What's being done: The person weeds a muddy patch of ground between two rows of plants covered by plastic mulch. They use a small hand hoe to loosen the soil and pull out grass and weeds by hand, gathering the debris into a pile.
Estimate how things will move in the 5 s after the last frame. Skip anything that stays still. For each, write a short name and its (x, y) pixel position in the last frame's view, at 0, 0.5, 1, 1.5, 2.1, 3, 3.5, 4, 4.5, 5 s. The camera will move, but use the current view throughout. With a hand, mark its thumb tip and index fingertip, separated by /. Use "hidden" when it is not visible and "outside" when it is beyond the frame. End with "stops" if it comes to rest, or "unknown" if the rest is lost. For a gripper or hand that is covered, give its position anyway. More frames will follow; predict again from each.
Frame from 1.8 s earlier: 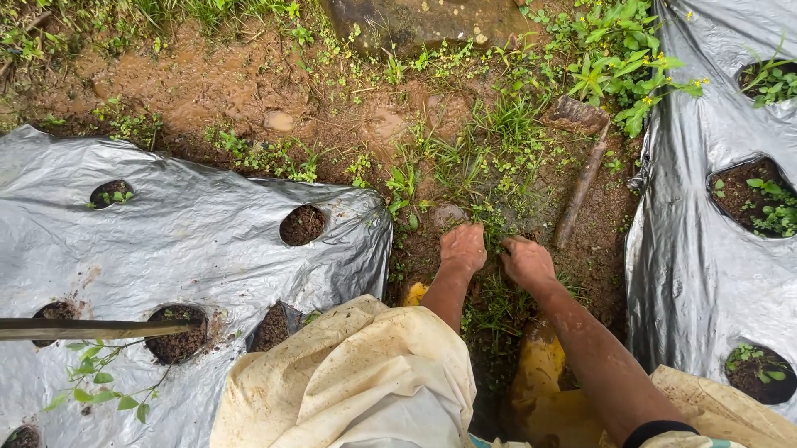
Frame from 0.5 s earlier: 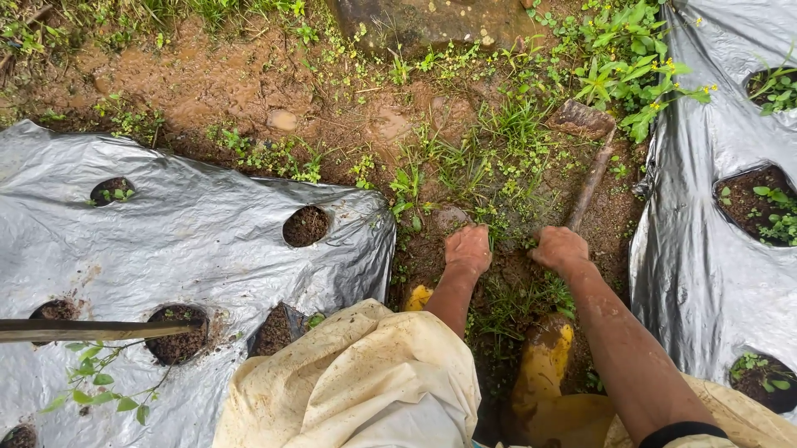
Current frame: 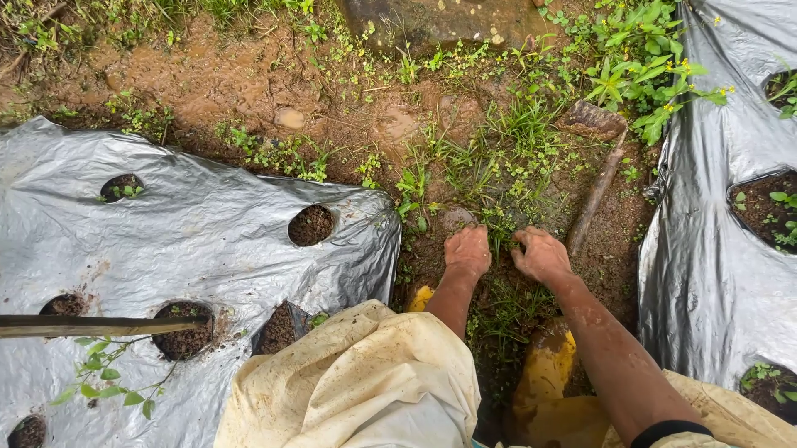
left hand: (488, 251)/(483, 233) (480, 246)/(477, 250) (478, 248)/(473, 252) (479, 247)/(475, 247) (492, 252)/(488, 247) (502, 253)/(498, 249) (493, 245)/(492, 239) (509, 228)/(510, 221) (505, 218)/(503, 212) (495, 222)/(498, 213)
right hand: (512, 249)/(516, 240) (488, 227)/(498, 225) (505, 248)/(503, 226) (493, 248)/(504, 249) (546, 284)/(553, 280) (546, 239)/(554, 240) (603, 181)/(607, 175) (541, 225)/(529, 224) (540, 230)/(533, 224) (540, 236)/(549, 238)

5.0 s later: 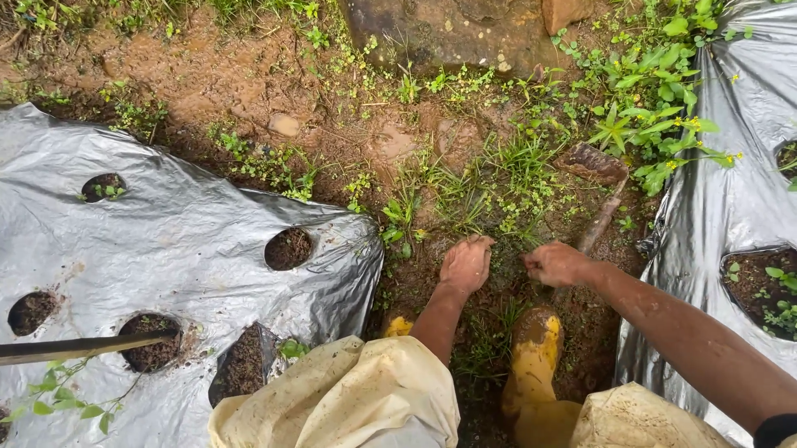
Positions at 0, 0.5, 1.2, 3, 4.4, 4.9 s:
left hand: (487, 254)/(491, 244) (494, 256)/(491, 246) (489, 256)/(491, 243) (470, 247)/(466, 237) (452, 236)/(447, 243) (455, 238)/(449, 243)
right hand: (531, 275)/(540, 278) (528, 266)/(534, 241) (532, 252)/(528, 245) (519, 239)/(512, 230) (477, 253)/(483, 250) (492, 322)/(495, 318)

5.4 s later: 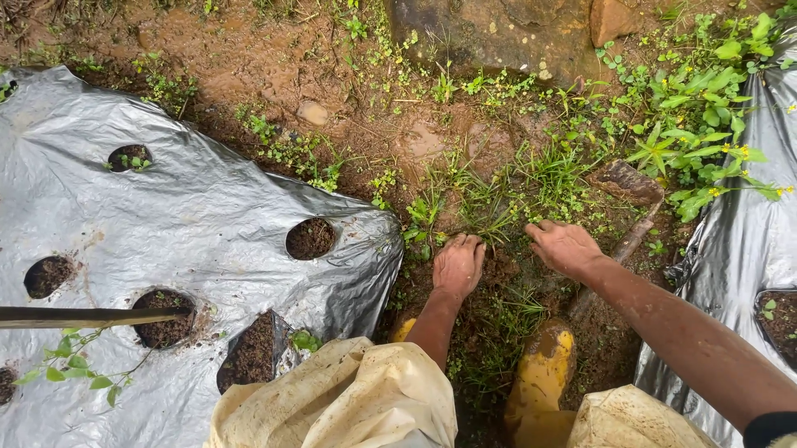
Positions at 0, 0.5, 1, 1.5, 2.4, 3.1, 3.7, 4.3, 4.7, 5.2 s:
left hand: (484, 245)/(479, 242) (487, 244)/(487, 236) (477, 247)/(478, 234) (472, 245)/(474, 230) (457, 235)/(457, 226) (452, 237)/(452, 223) (449, 239)/(451, 225) (454, 243)/(454, 230) (451, 239)/(450, 225) (481, 251)/(482, 239)
right hand: (535, 241)/(529, 228) (533, 248)/(537, 247) (517, 246)/(516, 240) (494, 229)/(497, 237) (490, 240)/(483, 236) (485, 241)/(486, 245) (491, 244)/(473, 230) (483, 248)/(492, 247) (483, 249)/(493, 252) (490, 253)/(497, 243)

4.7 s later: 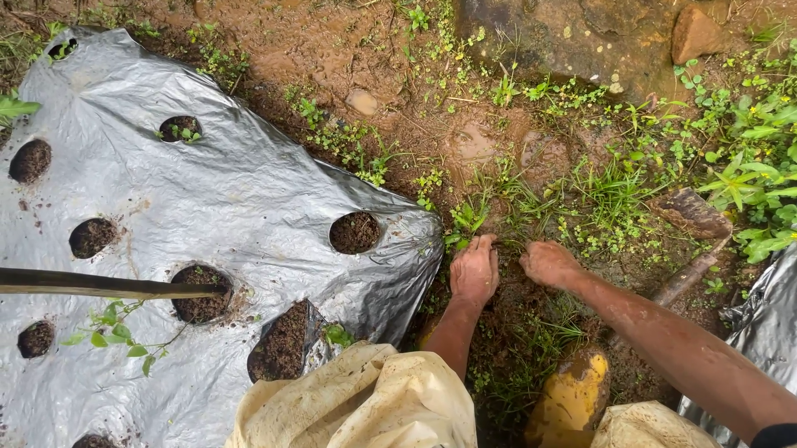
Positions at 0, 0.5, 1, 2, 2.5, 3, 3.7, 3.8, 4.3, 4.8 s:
small hand hoe with wooden handle: (697, 268) (697, 268) (697, 268) (593, 254) (587, 251) (580, 250) (597, 248) (611, 240) (616, 249) (616, 249)
left hand: (493, 250)/(494, 236) (523, 266)/(525, 254) (566, 283)/(566, 274) (518, 271)/(508, 277) (513, 270)/(505, 273) (515, 274)/(506, 275) (504, 285)/(498, 279) (500, 275)/(494, 269) (499, 262)/(495, 265) (477, 282)/(471, 273)
right hand: (521, 263)/(530, 267) (532, 269)/(539, 259) (638, 279)/(654, 282) (591, 296)/(605, 282) (580, 297)/(593, 278) (580, 298)/(591, 281) (591, 287)/(603, 273) (598, 272)/(611, 264) (569, 260)/(570, 247) (560, 281)/(563, 282)

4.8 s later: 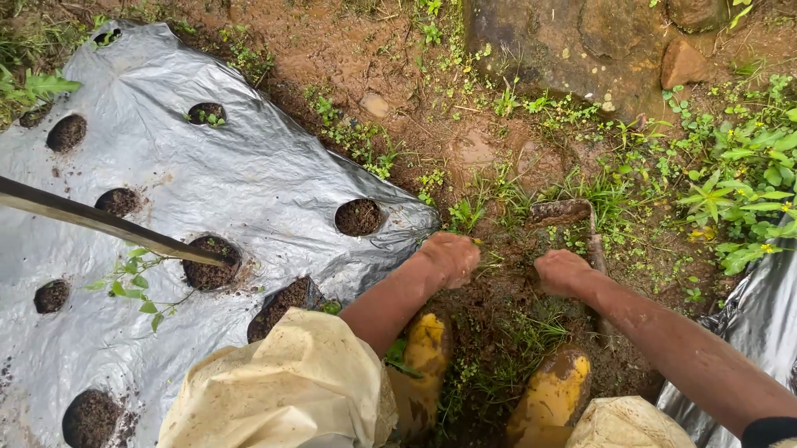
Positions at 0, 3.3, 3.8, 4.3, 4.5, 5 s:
broad-leaved weed clump: (466, 217) (485, 276) (482, 283) stops
right hand: (548, 283)/(551, 284) (493, 291)/(499, 283) (492, 258)/(487, 244) (478, 232)/(475, 224) (478, 228)/(476, 219) (481, 237)/(478, 239)

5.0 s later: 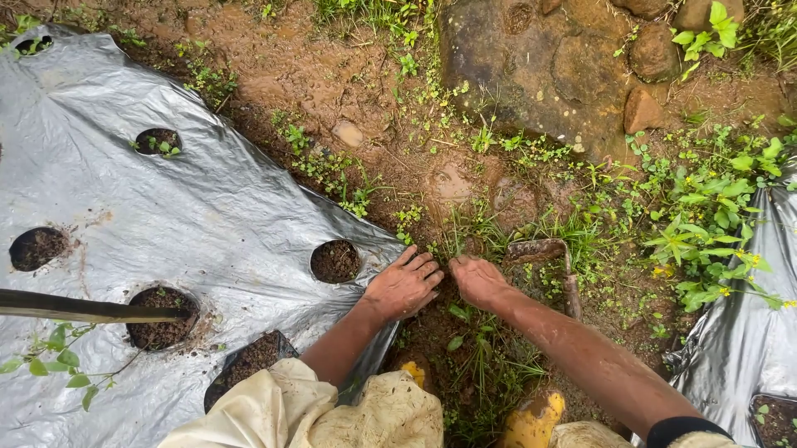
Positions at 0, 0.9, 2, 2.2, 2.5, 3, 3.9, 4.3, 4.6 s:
tuft of grass: (481, 229) (481, 229) (481, 229) (481, 229) (481, 229) (481, 229) (480, 228) (474, 238) (476, 262)
left hand: (436, 293)/(436, 277) (431, 289)/(427, 282) (424, 275)/(421, 268) (420, 280)/(419, 267) (421, 283)/(422, 265) (422, 283)/(421, 266) (421, 284)/(418, 271) (415, 271)/(421, 262) (425, 283)/(421, 271)
right hand: (459, 273)/(456, 274) (439, 256)/(439, 244) (428, 239)/(431, 230) (412, 239)/(410, 229) (423, 225)/(424, 225) (505, 245)/(503, 243) (471, 245)/(473, 236) (474, 254)/(477, 260) (479, 281)/(485, 281)

